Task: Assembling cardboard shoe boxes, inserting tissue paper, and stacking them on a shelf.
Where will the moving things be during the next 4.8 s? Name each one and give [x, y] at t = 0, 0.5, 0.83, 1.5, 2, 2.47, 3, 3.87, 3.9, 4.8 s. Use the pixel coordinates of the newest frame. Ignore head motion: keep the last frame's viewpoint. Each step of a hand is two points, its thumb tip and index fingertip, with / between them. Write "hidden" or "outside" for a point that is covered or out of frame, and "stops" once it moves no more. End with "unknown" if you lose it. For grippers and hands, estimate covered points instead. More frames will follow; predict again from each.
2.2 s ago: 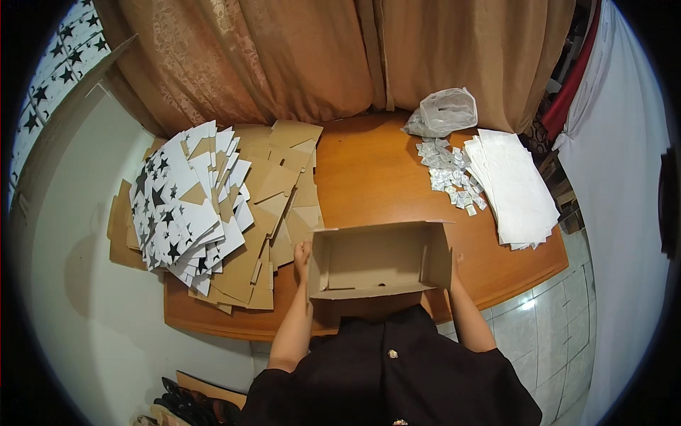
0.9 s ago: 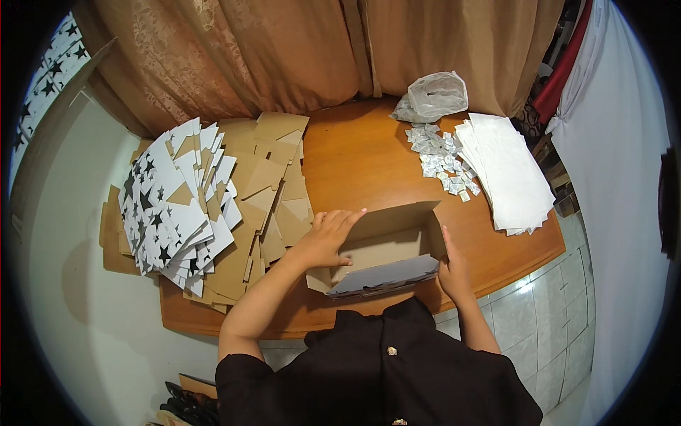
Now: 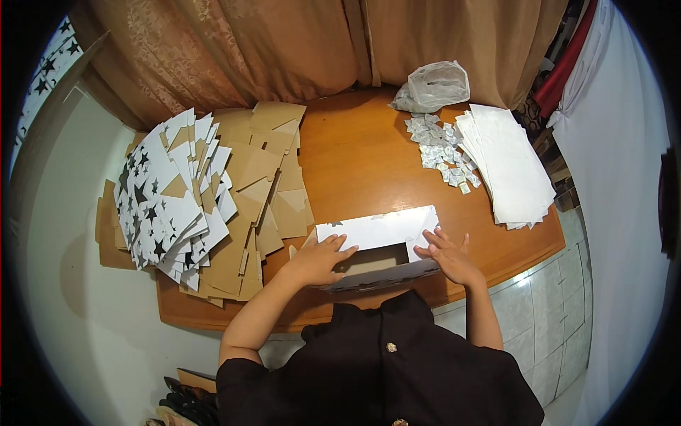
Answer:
star-patterned cardboard shoe box: [377, 248] [375, 255] [382, 258] [381, 250] [380, 250] [371, 228] [390, 221] [388, 214] [388, 216] [395, 226]
left hand: [342, 273]/[355, 249] [299, 245]/[291, 223] [349, 266]/[334, 225] [350, 282]/[346, 257] [347, 280]/[339, 252] [319, 257]/[308, 227] [419, 294]/[421, 279] [381, 255]/[378, 244] [381, 256]/[378, 246] [327, 228]/[327, 212]
right hand: [430, 248]/[419, 250] [419, 282]/[418, 254] [423, 289]/[425, 241] [427, 262]/[419, 252] [417, 272]/[420, 249] [422, 245]/[429, 224] [460, 227]/[454, 203] [441, 247]/[453, 222] [441, 247]/[455, 221] [439, 250]/[444, 236]

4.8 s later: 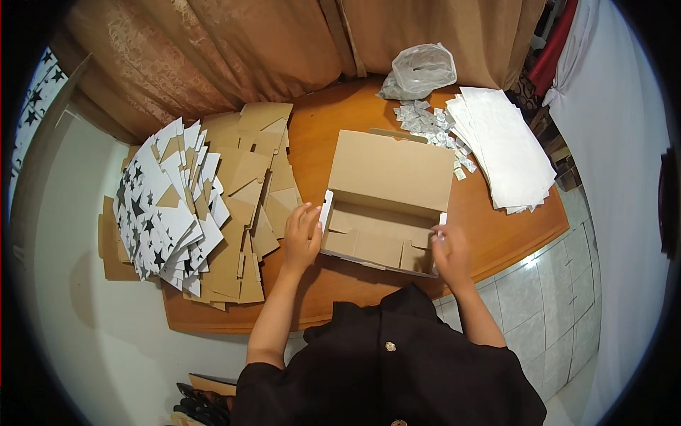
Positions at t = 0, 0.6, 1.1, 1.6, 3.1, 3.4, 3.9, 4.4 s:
star-patterned cardboard shoe box: [385, 218] [384, 224] [377, 222] [377, 216] [371, 209] stops
white tissue paper sheet: [509, 147] [509, 147] [509, 147] [509, 147] [509, 147] [510, 147] [484, 167] [416, 199]
left hand: [319, 225]/[317, 209] [328, 247]/[323, 222] [318, 254]/[312, 232] [321, 247]/[322, 226] [330, 250]/[330, 243] [340, 222]/[338, 213] [402, 215]/[405, 185] [366, 193]/[376, 182]
right hand: [435, 240]/[439, 225] [383, 260]/[375, 253] [415, 213]/[409, 197] [438, 224]/[440, 221] [493, 194]/[497, 193] [491, 191]/[493, 195] [462, 209]/[455, 198] [482, 233]/[513, 172]

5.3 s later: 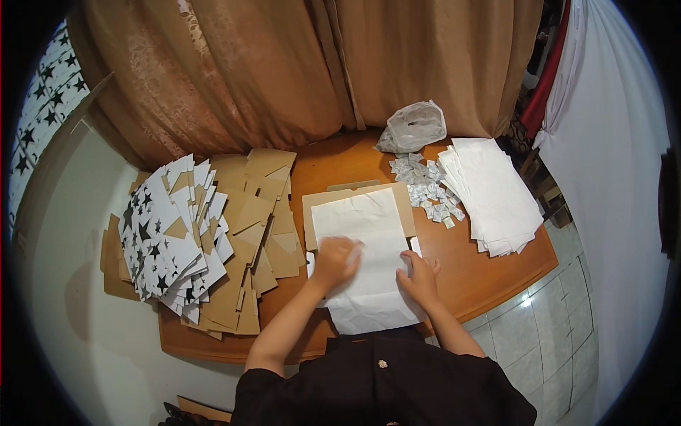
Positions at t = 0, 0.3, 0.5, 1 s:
left hand: [361, 258]/[361, 249] [377, 285]/[389, 275] [376, 291]/[390, 280] [357, 294]/[368, 283]
right hand: [397, 275]/[405, 255] [419, 245]/[424, 232] [435, 233]/[438, 223] [440, 227]/[442, 226]

